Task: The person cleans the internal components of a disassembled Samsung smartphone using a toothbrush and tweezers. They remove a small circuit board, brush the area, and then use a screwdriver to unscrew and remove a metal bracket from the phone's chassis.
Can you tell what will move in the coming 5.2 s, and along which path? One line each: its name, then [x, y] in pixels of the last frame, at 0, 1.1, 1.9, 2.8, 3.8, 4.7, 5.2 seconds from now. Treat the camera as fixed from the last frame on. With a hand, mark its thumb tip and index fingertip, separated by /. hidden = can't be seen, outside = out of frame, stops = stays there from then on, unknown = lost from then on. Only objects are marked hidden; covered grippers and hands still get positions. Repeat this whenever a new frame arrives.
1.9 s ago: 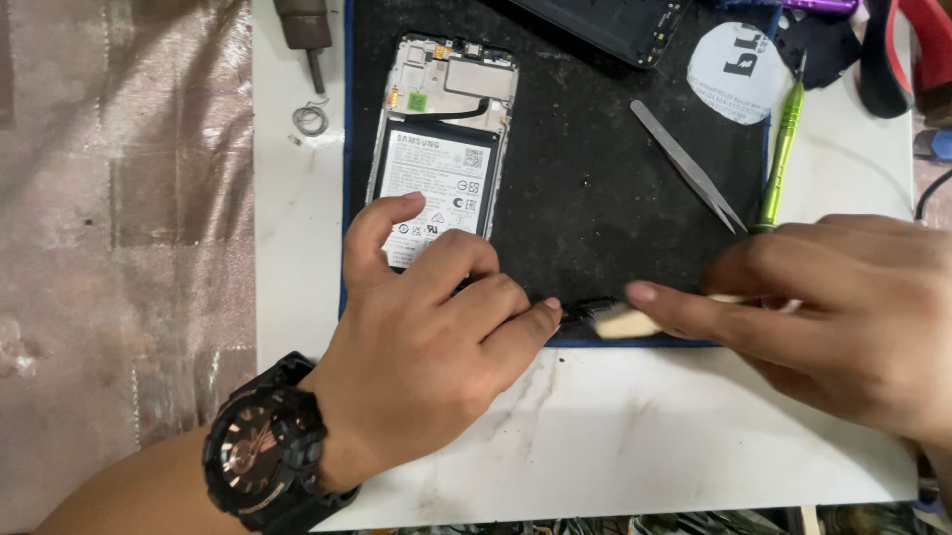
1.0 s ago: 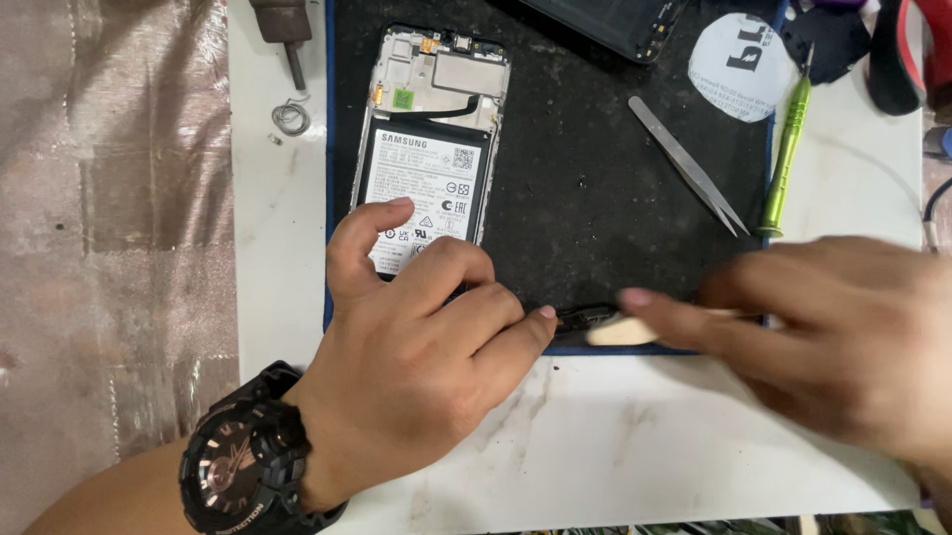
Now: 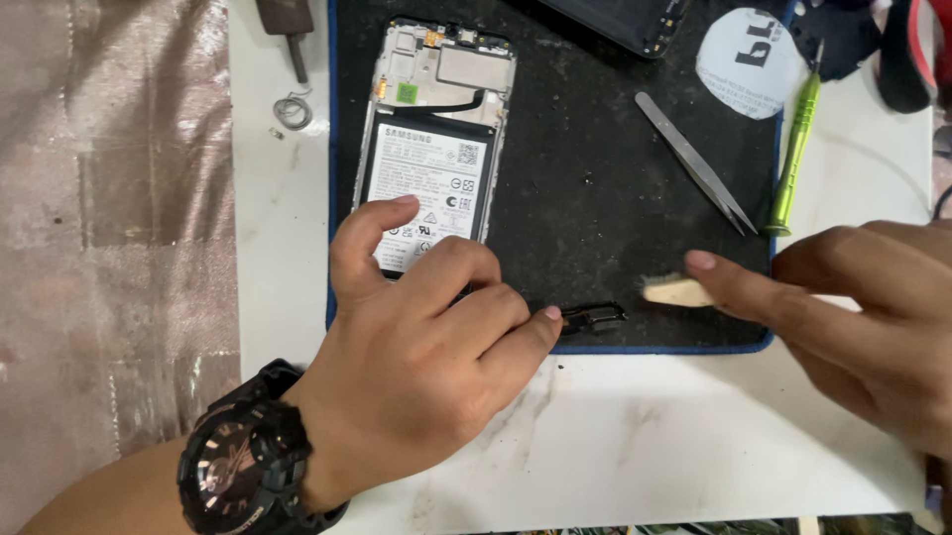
wooden toothbrush: [781, 296] [728, 312] [743, 316] [737, 345] [756, 285] [780, 293] [763, 285]
left hand: [539, 329]/[538, 337] [545, 333]/[539, 339] [541, 330]/[548, 333] [540, 337]/[543, 341] [546, 354]/[541, 351] [539, 352]/[553, 329] [549, 388]/[570, 305]
right hand: [745, 333]/[680, 291] [683, 369]/[659, 344] [657, 363]/[642, 333] [690, 379]/[681, 351] [739, 316]/[683, 306] [722, 332]/[678, 298] [763, 321]/[702, 300]

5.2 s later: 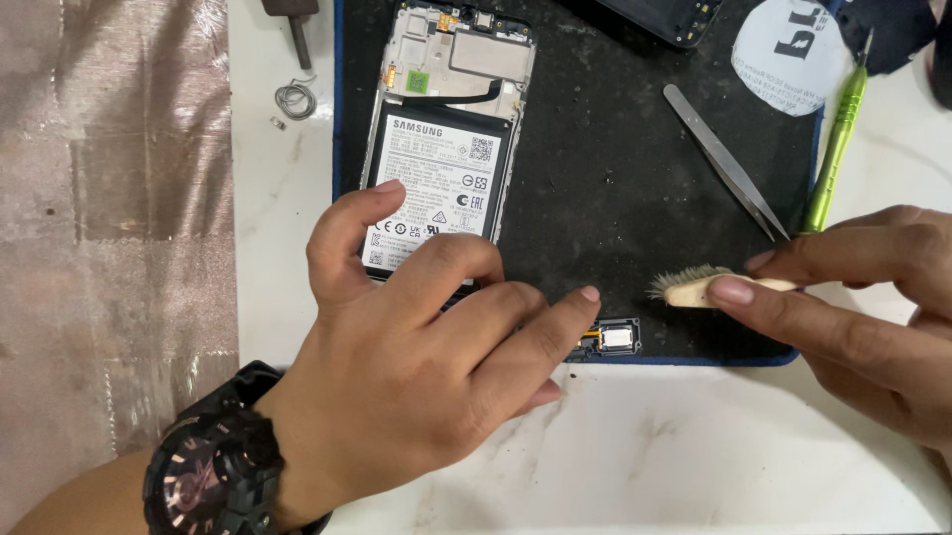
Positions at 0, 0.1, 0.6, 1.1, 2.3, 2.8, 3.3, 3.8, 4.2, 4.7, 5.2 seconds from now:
wooden toothbrush: [788, 287] [792, 285] [790, 288] [757, 322] [757, 324] [742, 327] [740, 331] [738, 331] [756, 329] [811, 321] [730, 343]
left hand: [563, 391]/[587, 307] [562, 384]/[583, 309] [548, 358]/[561, 345] [549, 355]/[558, 341] [554, 349]/[564, 339] [549, 347]/[560, 337] [553, 351]/[561, 342] [541, 330]/[559, 321] [548, 334]/[553, 323] [563, 362]/[555, 378] [555, 359]/[542, 374]
right hand: [786, 323]/[724, 301] [783, 323]/[725, 300] [776, 313]/[724, 303] [705, 382]/[686, 354] [719, 370]/[682, 356] [699, 401]/[664, 364] [702, 410]/[667, 372] [690, 397]/[651, 367] [707, 392]/[671, 357] [764, 362]/[727, 332] [681, 414]/[671, 378]

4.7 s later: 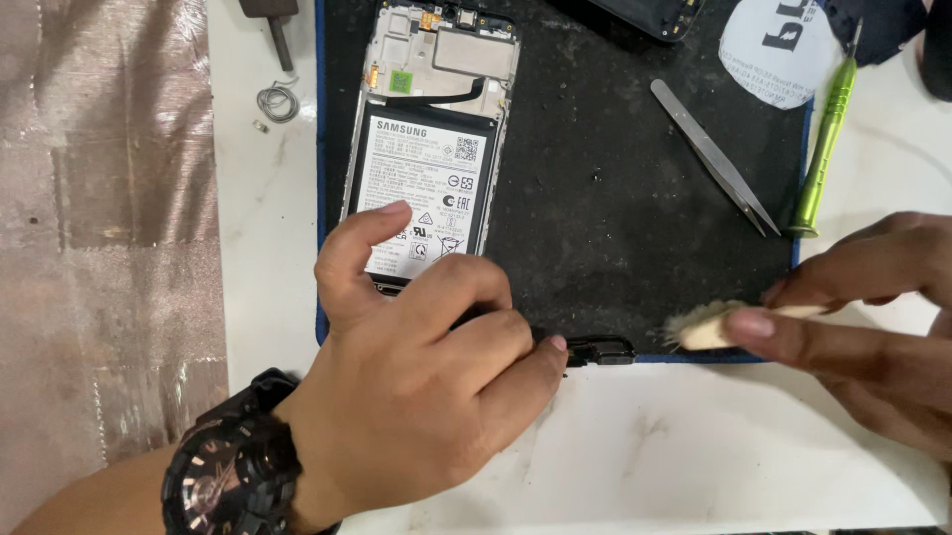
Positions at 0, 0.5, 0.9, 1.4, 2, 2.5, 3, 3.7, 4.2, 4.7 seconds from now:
wooden toothbrush: [811, 311] [727, 335] [837, 226] [764, 237] [741, 271] [735, 265] stops
black loudspeaker module: [577, 351] [569, 349] [572, 353] [587, 367] [586, 388] [594, 415] [598, 415] [640, 419] [708, 322] [655, 334]
left hand: [549, 357]/[541, 374] [541, 355]/[528, 370] [535, 360]/[533, 376] [539, 369]/[533, 403] [483, 408]/[535, 390] [533, 447]/[557, 423] [530, 449]/[557, 419] [527, 450]/[581, 423] [316, 196]/[293, 191] [361, 211]/[307, 184]
right hand: [761, 354]/[721, 324] [674, 408]/[664, 372] [799, 256]/[765, 235] [756, 255]/[702, 210] [755, 249]/[738, 238] [761, 390]/[712, 355] [740, 430]/[705, 404] [739, 440]/[746, 441] [754, 366]/[754, 352] [735, 383]/[724, 381]

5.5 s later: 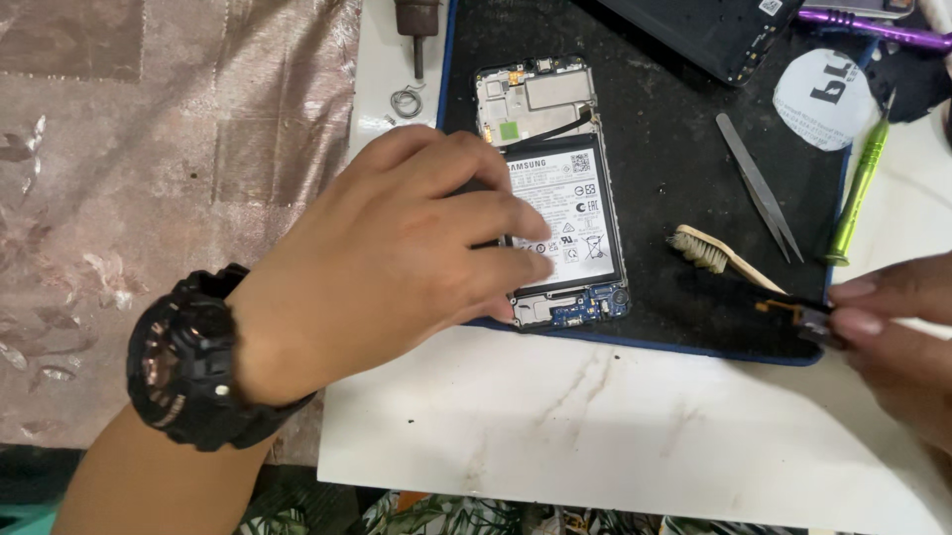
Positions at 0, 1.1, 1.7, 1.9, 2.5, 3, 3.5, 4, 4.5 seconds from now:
black loudspeaker module: [766, 305] [640, 316] [650, 406] [625, 391] [620, 397] [636, 412] [769, 283] [744, 230] [645, 265]
opened Samsung smartphone: [553, 195] [557, 194] [574, 191] [574, 191] [573, 199] [567, 203] [492, 246] [504, 255] [509, 266]
left hand: [511, 315]/[536, 264] [584, 310]/[627, 238] [631, 434]/[633, 386] [573, 439]/[598, 360] [563, 401]/[654, 245] [534, 393]/[687, 209] [591, 387]/[580, 216] [549, 339]/[582, 211] [564, 346]/[592, 230]
right hand: [835, 338]/[849, 308] [718, 314]/[703, 286] [660, 434]/[685, 396] [651, 416]/[675, 401] [639, 420]/[634, 392] [699, 430]/[682, 408] [779, 262]/[833, 211] [761, 216]/[802, 155] [677, 250]/[673, 209]

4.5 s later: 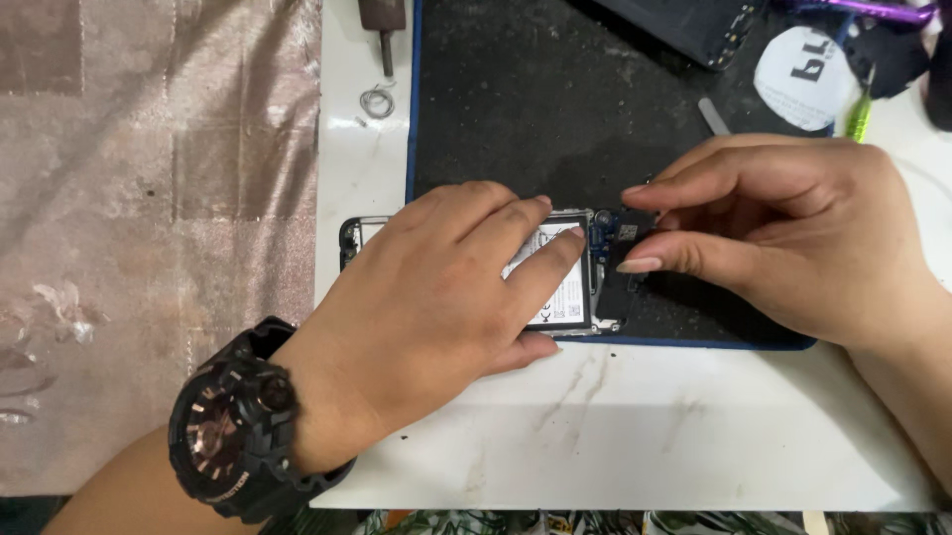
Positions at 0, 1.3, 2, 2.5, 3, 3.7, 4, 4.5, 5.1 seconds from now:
black loudspeaker module: [622, 265] [604, 263] [598, 268] [600, 274] [649, 273] [669, 279] [672, 273] [672, 269] [628, 293]
opened Samsung smartphone: [483, 275] [486, 264] [479, 267] [476, 278] [483, 269] [492, 275] [493, 279] [502, 282] [463, 272]
left hand: [546, 353]/[566, 233] [546, 322]/[597, 290] [567, 359]/[590, 270] [570, 362]/[596, 290] [600, 321]/[596, 293] [622, 330]/[593, 298] [615, 313]/[578, 299] [628, 319]/[604, 301] [612, 302]/[581, 247]
right hand: [652, 248]/[645, 206] [610, 269]/[606, 207] [649, 252]/[604, 222] [662, 246]/[609, 216] [689, 271]/[664, 184] [647, 310]/[630, 295] [658, 296]/[611, 269] [643, 292]/[639, 260] [632, 321]/[598, 263]

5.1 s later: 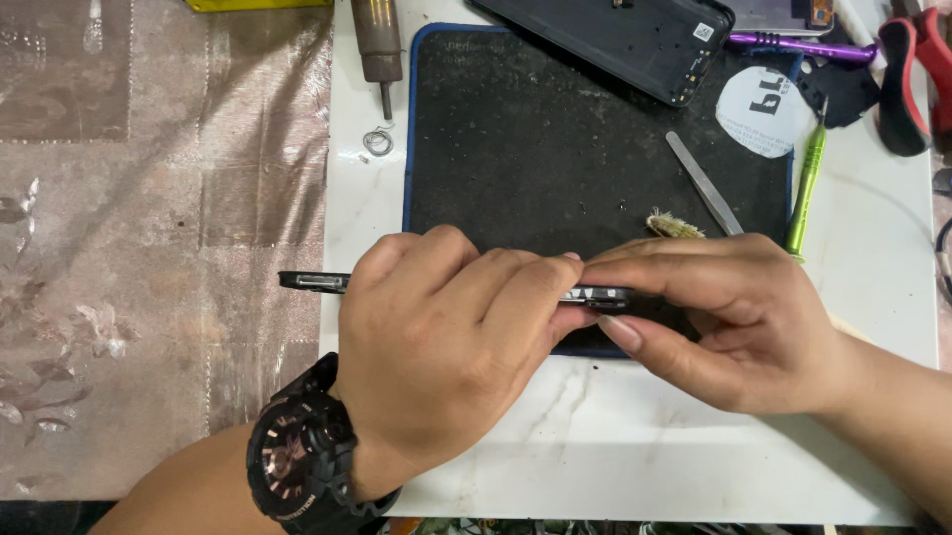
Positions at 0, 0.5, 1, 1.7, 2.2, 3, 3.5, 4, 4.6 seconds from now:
wooden toothbrush: [677, 226] [677, 226] [677, 226] [677, 226] [677, 226] [677, 226] [677, 226] [677, 226] [803, 257]
black loudspeaker module: [607, 306] [602, 295] [594, 290] [596, 288] [596, 285] [606, 279] [592, 253] [592, 264] [593, 284]
opened Samsung smartphone: [458, 291] [455, 285] [453, 280] [447, 282] [448, 283] [459, 278] [465, 246] [467, 258] [472, 280]
left hand: [591, 315]/[562, 266] [588, 309]/[579, 237] [585, 306]/[570, 219] [585, 297]/[561, 258] [585, 292]/[559, 260] [616, 299]/[574, 244] [572, 314]/[583, 183] [548, 338]/[566, 184] [557, 354]/[566, 204]
right hand: [614, 332]/[581, 280] [613, 309]/[617, 248] [601, 302]/[625, 289] [622, 300]/[631, 245] [617, 298]/[604, 255] [622, 288]/[626, 251] [677, 229]/[635, 163] [756, 225]/[738, 185] [776, 260]/[772, 229]

